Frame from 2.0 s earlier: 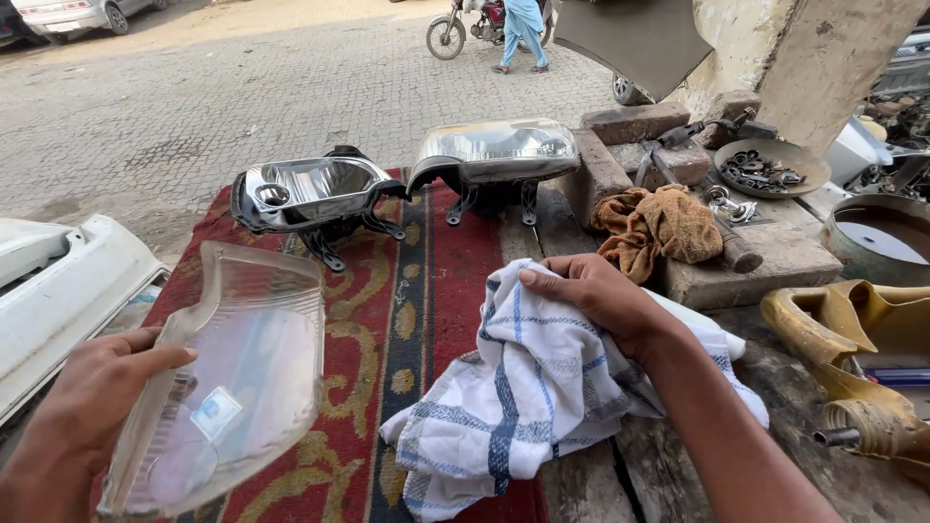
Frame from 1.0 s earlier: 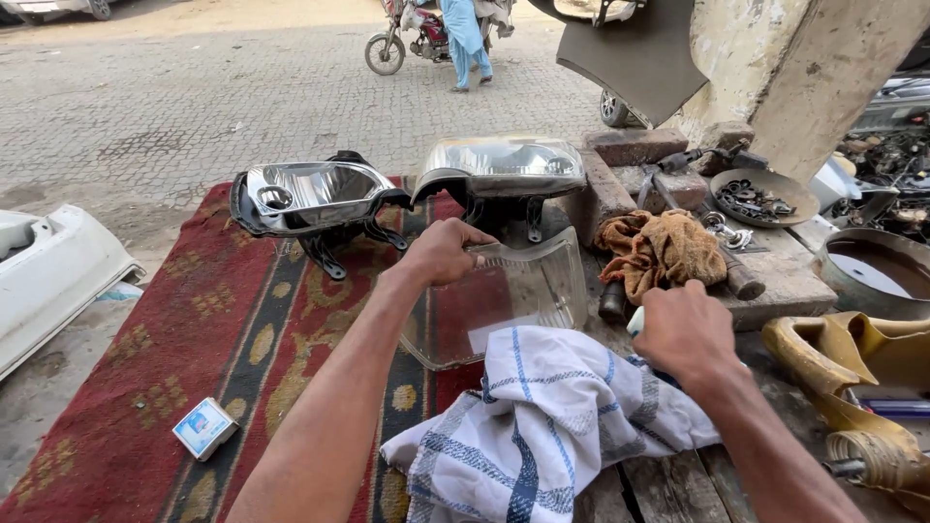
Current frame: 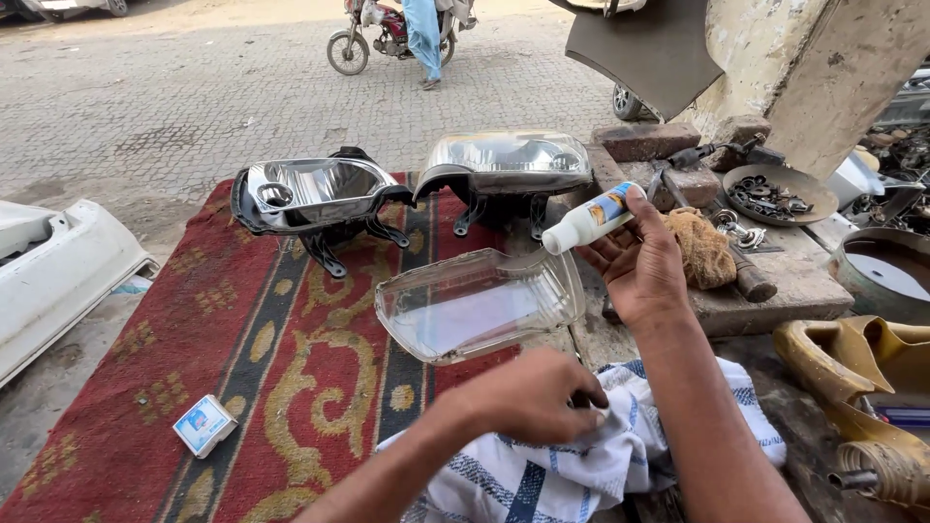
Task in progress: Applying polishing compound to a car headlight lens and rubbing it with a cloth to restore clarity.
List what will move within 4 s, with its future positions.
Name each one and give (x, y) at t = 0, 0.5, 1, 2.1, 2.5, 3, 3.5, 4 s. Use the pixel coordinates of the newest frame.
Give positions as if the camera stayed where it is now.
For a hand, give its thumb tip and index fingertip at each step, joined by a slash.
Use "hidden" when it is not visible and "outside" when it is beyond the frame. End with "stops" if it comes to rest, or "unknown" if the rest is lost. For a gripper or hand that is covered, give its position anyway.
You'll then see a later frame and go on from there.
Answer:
white towel with blue checks: (574, 450) (551, 414) stops
white polish bottle with blue label: (597, 216) (565, 216) (510, 207) (527, 198) (533, 197) (538, 203) (522, 217) (535, 196)
small white bottle cap: (557, 240) (523, 246) (474, 240) (480, 231) (484, 235) (479, 227) (461, 239) (428, 214)
left hand: (604, 427)/(603, 427) (511, 251)/(505, 220) (489, 241)/(481, 231) (483, 216)/(483, 236) (500, 232)/(488, 229) (489, 225)/(480, 222) (461, 207)/(472, 222) (428, 184)/(436, 199)
right hand: (637, 192)/(623, 210) (598, 190)/(593, 209) (522, 190)/(536, 200) (538, 182)/(543, 184) (540, 177)/(546, 185) (543, 181)/(545, 197) (533, 224)/(533, 193) (558, 176)/(551, 183)

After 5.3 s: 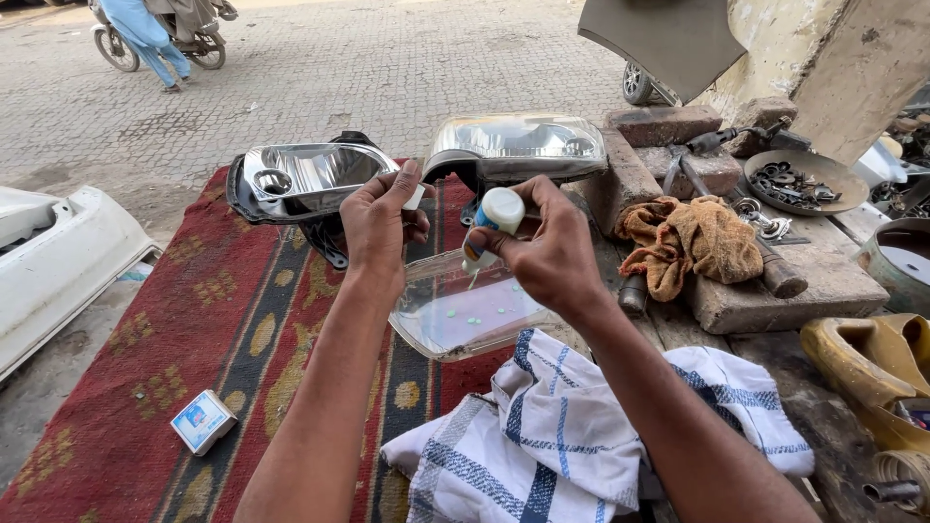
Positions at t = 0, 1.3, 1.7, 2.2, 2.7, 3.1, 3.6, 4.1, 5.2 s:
white polish bottle with blue label: (494, 221) (571, 207) (583, 194) (552, 202) (544, 197) (539, 202) (504, 225) (517, 226) (523, 245)
small white bottle cap: (413, 196) (468, 221) (493, 226) (495, 212) (487, 193) (481, 201) (454, 189) (468, 178) (493, 189)
left hand: (412, 161)/(421, 179) (478, 210)/(474, 203) (500, 226)/(497, 218) (513, 223)/(505, 183) (488, 224)/(466, 163) (491, 202)/(466, 167) (469, 182)/(468, 166) (471, 185)/(478, 165) (495, 189)/(504, 167)
right hand: (471, 236)/(499, 200) (542, 212)/(577, 191) (604, 158)/(602, 181) (570, 177)/(577, 193) (571, 175)/(566, 193) (565, 176)/(560, 197) (518, 223)/(510, 238) (533, 220)/(502, 241) (525, 258)/(504, 247)

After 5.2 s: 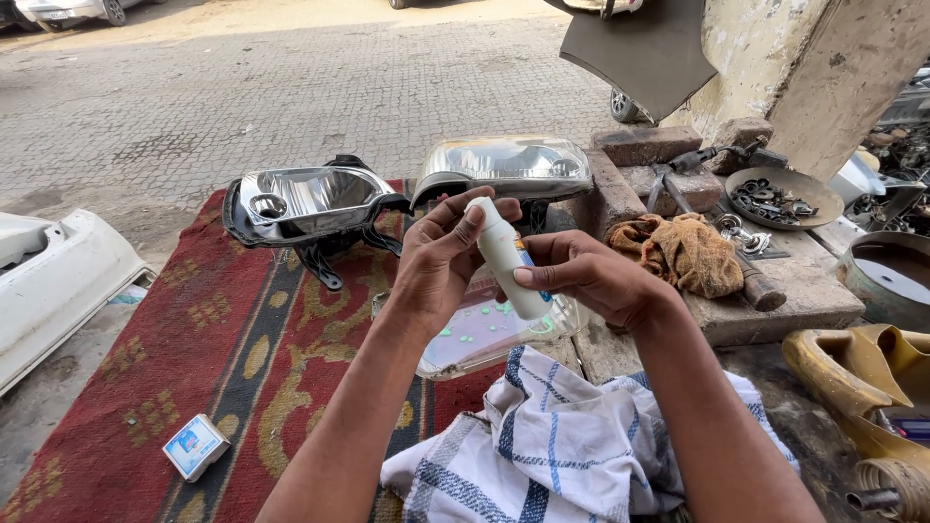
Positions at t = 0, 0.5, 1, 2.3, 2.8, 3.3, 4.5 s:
clear headlight lens: (482, 323) (482, 323) (482, 323) (497, 334) (514, 251) (481, 281) (484, 301)
white polish bottle with blue label: (511, 264) (637, 154) stops
small white bottle cap: (481, 212) (653, 114) stops
left hand: (484, 210)/(493, 189) (479, 217)/(490, 218) (462, 219)/(470, 217) (457, 301)/(451, 287) (462, 278)/(457, 246) (476, 248)/(458, 187) (481, 239)/(480, 200)
right hand: (515, 276)/(495, 266) (618, 170)/(643, 158) (623, 181)/(660, 160) (551, 423)/(563, 423) (593, 227)/(611, 236) (532, 234)/(561, 203) (432, 341)/(464, 270)

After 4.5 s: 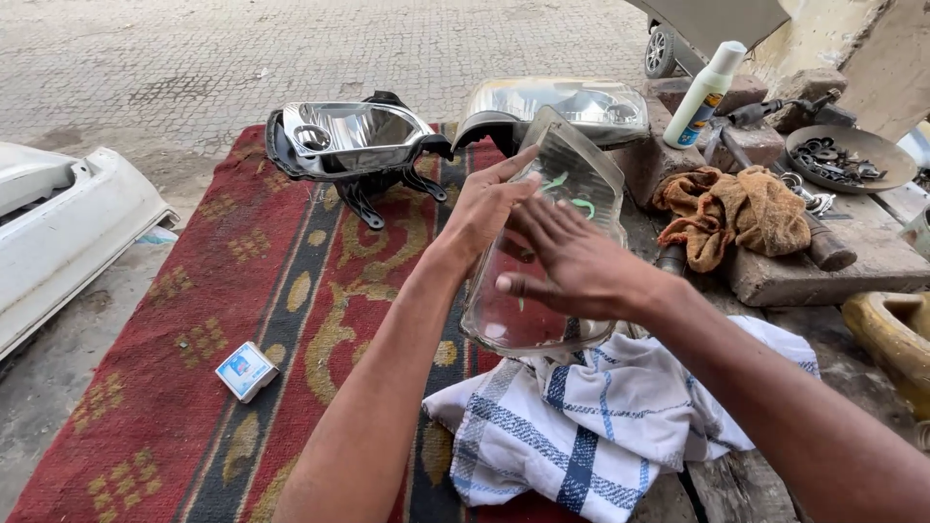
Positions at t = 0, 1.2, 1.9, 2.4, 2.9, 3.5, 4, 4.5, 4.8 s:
clear headlight lens: (549, 240) (529, 260) (537, 264) (536, 260) (537, 258) (538, 262) (531, 230) stops
left hand: (536, 181)/(537, 141) (530, 226)/(553, 174) (526, 231)/(554, 172) (520, 233)/(544, 177) (520, 230)/(542, 176) (524, 238)/(555, 176) (497, 208)/(512, 149) (503, 199)/(517, 133) (505, 184)/(514, 141)
right hand: (486, 282)/(515, 214) (511, 265)/(544, 199) (509, 262)/(546, 195) (498, 247)/(545, 186) (500, 243)/(545, 186) (517, 254)/(548, 190) (470, 307)/(517, 247) (506, 304)/(547, 231) (469, 343)/(490, 256)

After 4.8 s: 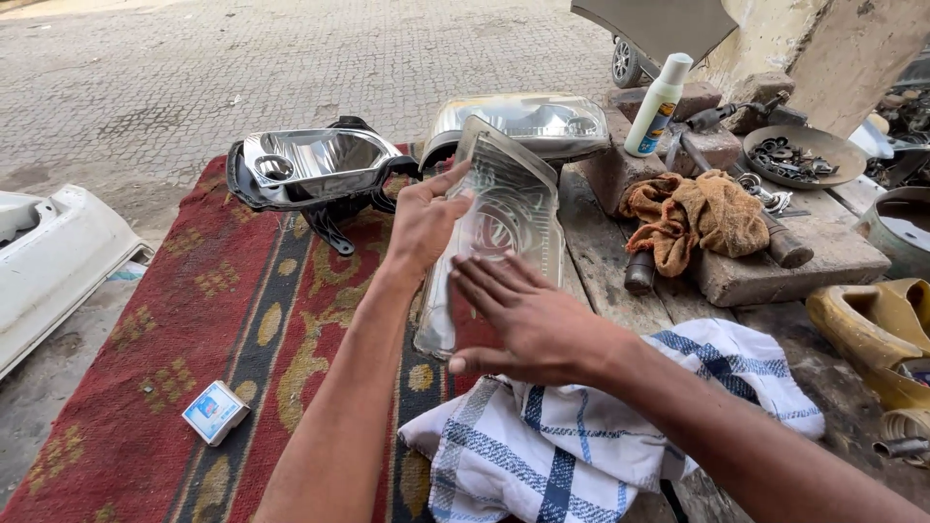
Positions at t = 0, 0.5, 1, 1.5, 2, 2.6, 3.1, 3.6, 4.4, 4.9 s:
clear headlight lens: (491, 240) (501, 277) (494, 272) (484, 268) (489, 272) (500, 214) (486, 207) (499, 212) (512, 245) (508, 249)
left hand: (466, 202)/(473, 159) (504, 214)/(512, 184) (496, 214)/(505, 183) (477, 219)/(489, 184) (491, 219)/(502, 183) (467, 176)/(470, 129) (444, 162)/(440, 118) (464, 169)/(460, 130) (486, 185)/(487, 153) (493, 190)/(498, 162)
right hand: (437, 366)/(457, 274) (471, 268)/(512, 203) (464, 276)/(505, 216) (476, 280)/(533, 241) (473, 288)/(529, 229) (435, 354)/(459, 271) (452, 350)/(475, 264) (445, 347)/(470, 253) (474, 257)/(528, 192) (468, 244)/(527, 183)

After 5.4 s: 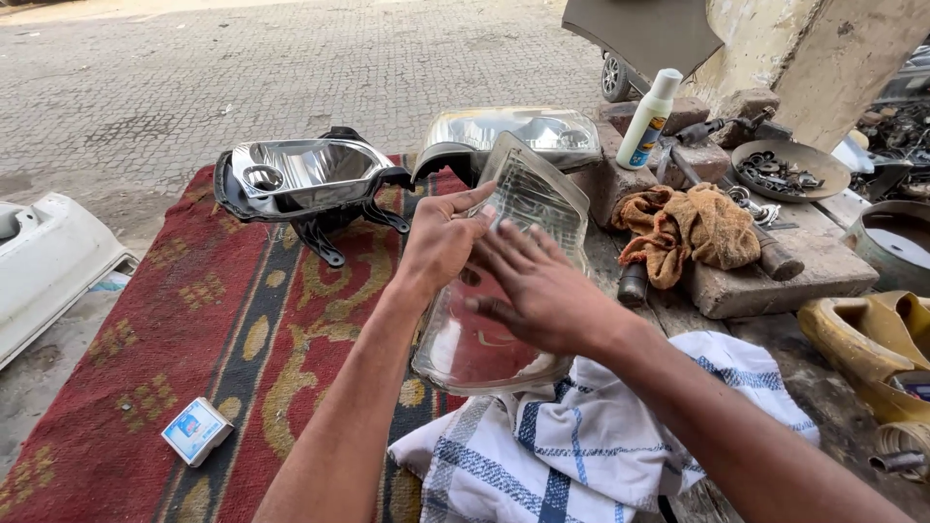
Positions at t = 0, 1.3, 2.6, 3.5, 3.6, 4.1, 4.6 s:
clear headlight lens: (501, 269) (504, 282) (480, 235) (487, 202) (491, 196) (534, 165) (501, 281)
left hand: (492, 214)/(502, 183) (507, 219)/(513, 195) (442, 186)/(439, 158) (443, 186)/(406, 156) (456, 167)/(405, 144) (335, 137)/(347, 163) (491, 240)/(485, 183)
right hand: (461, 306)/(471, 242) (472, 270)/(508, 203) (459, 335)/(489, 268) (437, 357)/(461, 295) (467, 318)/(464, 282) (623, 221)/(606, 219) (627, 244)/(589, 244)

